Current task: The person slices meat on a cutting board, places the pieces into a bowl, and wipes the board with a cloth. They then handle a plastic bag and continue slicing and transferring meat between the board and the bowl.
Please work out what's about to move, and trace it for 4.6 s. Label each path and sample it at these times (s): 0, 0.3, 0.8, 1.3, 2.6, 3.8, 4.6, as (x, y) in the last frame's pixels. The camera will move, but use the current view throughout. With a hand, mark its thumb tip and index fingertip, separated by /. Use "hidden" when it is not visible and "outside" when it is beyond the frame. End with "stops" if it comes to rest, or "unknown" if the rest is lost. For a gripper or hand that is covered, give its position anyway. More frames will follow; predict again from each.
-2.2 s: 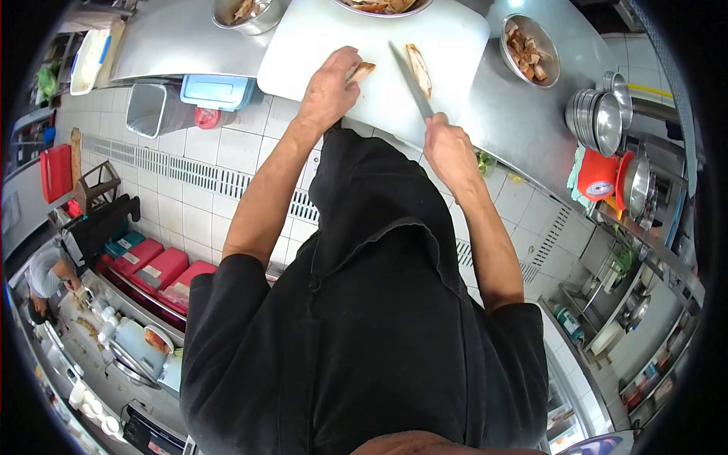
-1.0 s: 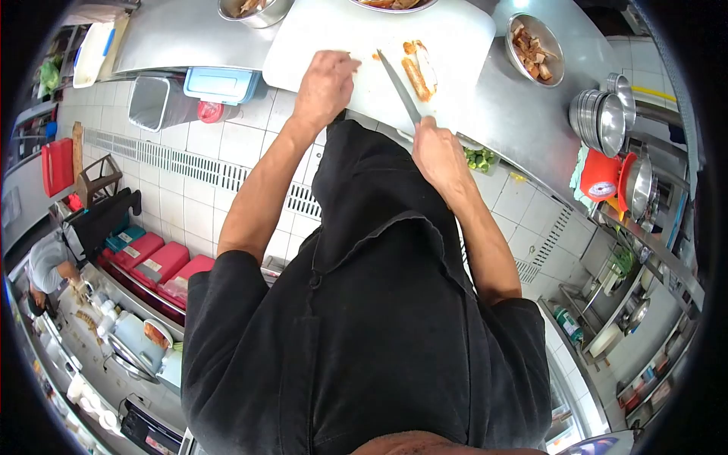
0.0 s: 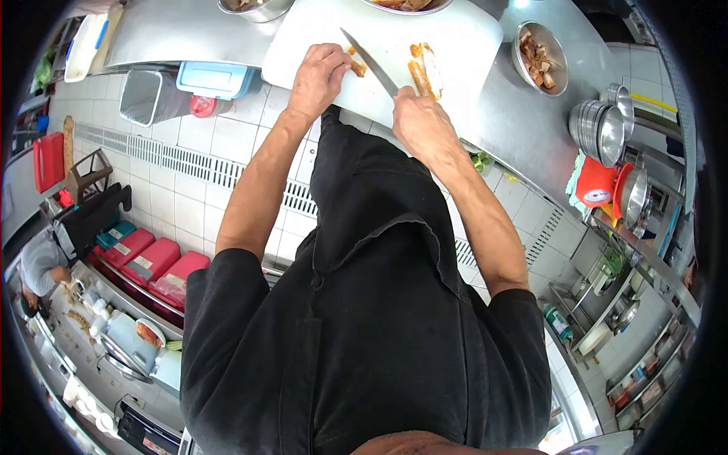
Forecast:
yellow-handled kitchen knife: (388, 84) (382, 87) (400, 68) (440, 126) (440, 141) (433, 138) (345, 80)
pale square meat slab: hidden hidden hidden outside outside outside (329, 55)
left hand: (346, 66)/(347, 60) (347, 66)/(348, 61) (346, 70)/(357, 57) (347, 69)/(357, 62) outside outside (308, 52)/(306, 47)
right hand: (407, 110)/(410, 109) (404, 112)/(409, 110) (412, 92)/(423, 98) (440, 148)/(444, 162) (440, 160)/(437, 177) (433, 161)/(428, 181) (346, 113)/(358, 116)

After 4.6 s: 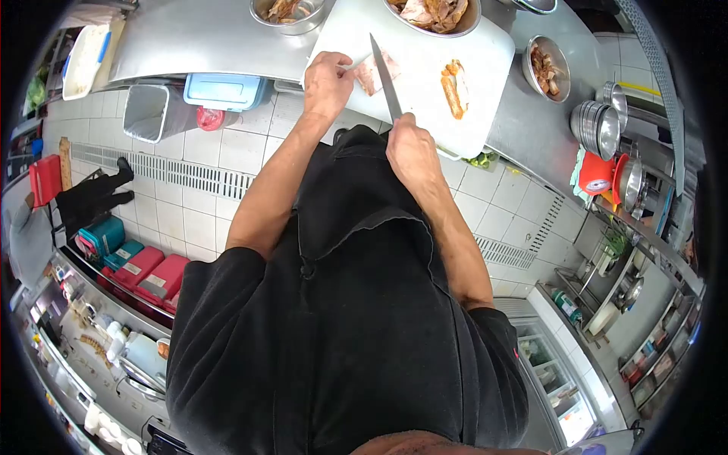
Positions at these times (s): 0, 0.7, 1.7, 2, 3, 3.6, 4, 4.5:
yellow-handled kitchen knife: (391, 98) (382, 89) (397, 100) (406, 99) (405, 92) (390, 85) (392, 91) (402, 113)
pale square meat slab: (374, 73) (372, 70) (413, 60) stops
thin meat trimming: hidden hidden (366, 65) (376, 65) (377, 63) (375, 61) (376, 62) (392, 69)
left hand: (351, 68)/(347, 63) (354, 70)/(362, 58) (360, 58)/(363, 47) (369, 51)/(370, 45) (372, 47)/(371, 43) (367, 54)/(372, 51) (367, 54)/(371, 51) (390, 68)/(388, 53)
right hand: (395, 129)/(404, 131) (389, 105)/(396, 111) (403, 122)/(411, 129) (410, 122)/(416, 129) (410, 121)/(414, 121) (398, 114)/(402, 114) (400, 122)/(405, 122) (404, 128)/(408, 141)

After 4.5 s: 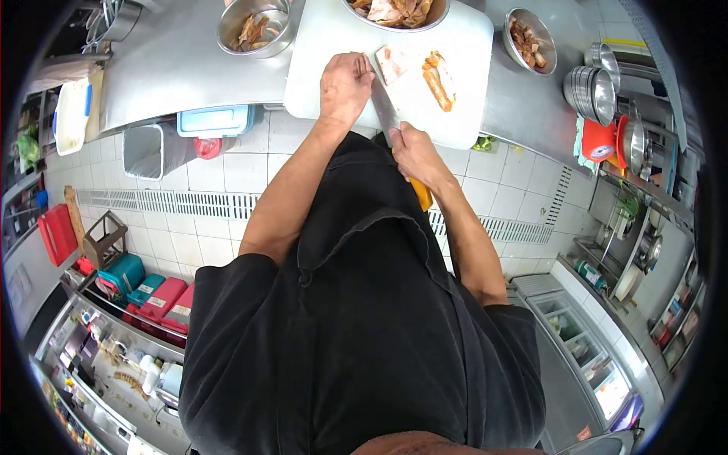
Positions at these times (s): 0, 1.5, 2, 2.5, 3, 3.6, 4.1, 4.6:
yellow-handled kitchen knife: (388, 117) (448, 149) (435, 126) (403, 109) (399, 107) (439, 118) (441, 136) (465, 142)
pale square meat slab: (391, 64) (389, 83) (373, 83) (372, 85) (372, 86) (380, 81) (364, 75) (395, 83)
left hand: (368, 73)/(362, 58) (396, 106)/(383, 61) (373, 98)/(365, 61) (374, 98)/(372, 72) (376, 97)/(369, 70) (376, 93)/(372, 59) (353, 86)/(357, 69) (384, 92)/(397, 64)
right hand: (393, 132)/(399, 144) (459, 167)/(461, 177) (444, 146)/(450, 152) (417, 137)/(423, 138) (415, 140)/(418, 134) (443, 138)/(448, 145) (446, 149)/(449, 164) (472, 162)/(471, 176)

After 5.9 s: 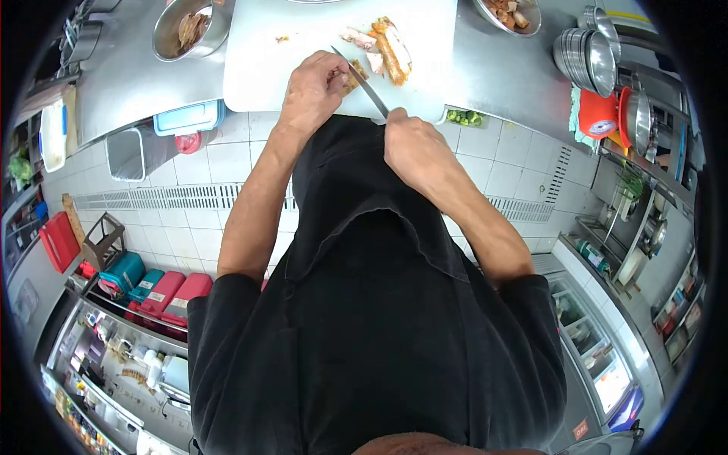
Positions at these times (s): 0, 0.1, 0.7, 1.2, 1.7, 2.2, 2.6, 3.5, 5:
yellow-handled kitchen knife: (378, 102) (366, 92) (451, 105) (448, 109) (466, 104) (418, 114) (433, 103) (528, 30) (478, 95)
meat strip with golden skin: (392, 49) (392, 49) (392, 49) (399, 49) (402, 64) (389, 65) (379, 62) hidden hidden
pale square meat slab: (354, 75) (353, 76) (367, 66) hidden hidden hidden (355, 57) hidden hidden
left hand: (342, 76)/(343, 68) (342, 76)/(343, 70) (381, 73)/(363, 44) (373, 51)/(393, 26) (388, 75)/(387, 56) (378, 75)/(376, 59) (370, 68)/(332, 24) outside outside
right hand: (399, 136)/(403, 134) (383, 127)/(388, 124) (455, 120)/(459, 133) (454, 128)/(459, 138) (461, 135)/(462, 142) (422, 140)/(434, 151) (431, 129)/(438, 139) (530, 41)/(511, 52) (473, 123)/(470, 122)

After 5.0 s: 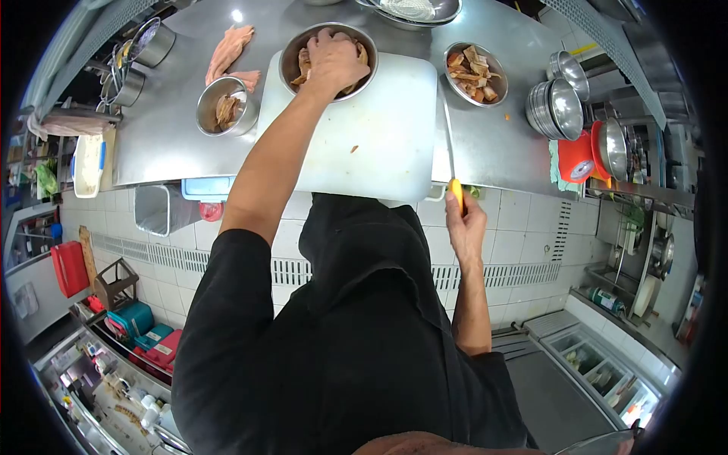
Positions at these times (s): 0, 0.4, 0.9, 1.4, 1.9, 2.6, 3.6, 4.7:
yellow-handled kitchen knife: (453, 168) (386, 205) (417, 181) (407, 180) (354, 164) (366, 183) (339, 149) (342, 151)
long meat piece with dangling skin: hidden (343, 68) (364, 105) (343, 153) (346, 152) (345, 153) (333, 146) (336, 138)
left hand: (359, 65)/(351, 52) (341, 87)/(341, 79) (342, 124)/(347, 112) (337, 178)/(323, 152) (340, 175)/(332, 153) (337, 173)/(329, 149) (319, 155)/(312, 150) (311, 139)/(313, 137)
right hand: (449, 193)/(450, 192) (401, 224)/(407, 235) (426, 204)/(424, 210) (409, 208)/(415, 210) (364, 184)/(372, 184) (381, 206)/(388, 208) (355, 162)/(367, 165) (357, 163)/(364, 164)

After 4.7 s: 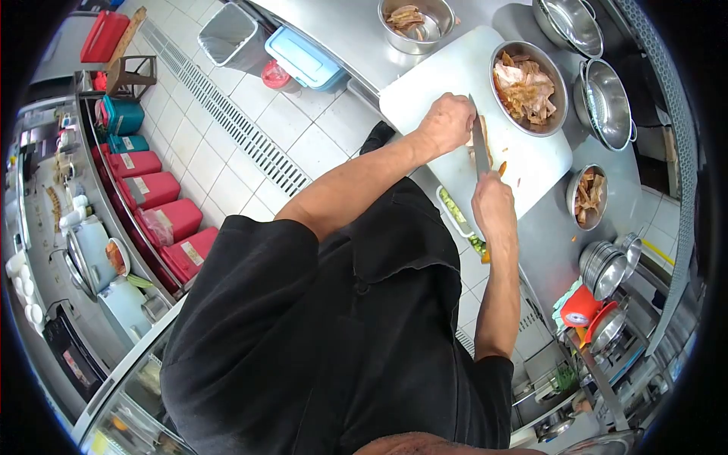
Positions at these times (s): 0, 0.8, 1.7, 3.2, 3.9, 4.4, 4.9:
yellow-handled kitchen knife: (481, 157) (488, 225) (523, 259) (456, 199) (446, 204) (444, 200) (443, 175)
long meat piece with dangling skin: (479, 139) (483, 158) (483, 158) (433, 132) (436, 139) stops
left hand: (465, 121)/(467, 121) (450, 139)/(455, 129) (541, 163)/(545, 165) (428, 141)/(434, 125) (431, 129)/(437, 121) (430, 132)/(442, 127) (429, 131)/(441, 127)
right hand: (485, 178)/(486, 183) (484, 243)/(480, 253) (511, 275)/(508, 274) (452, 223)/(448, 231) (451, 220)/(445, 233) (450, 213)/(445, 226) (445, 188)/(444, 199)

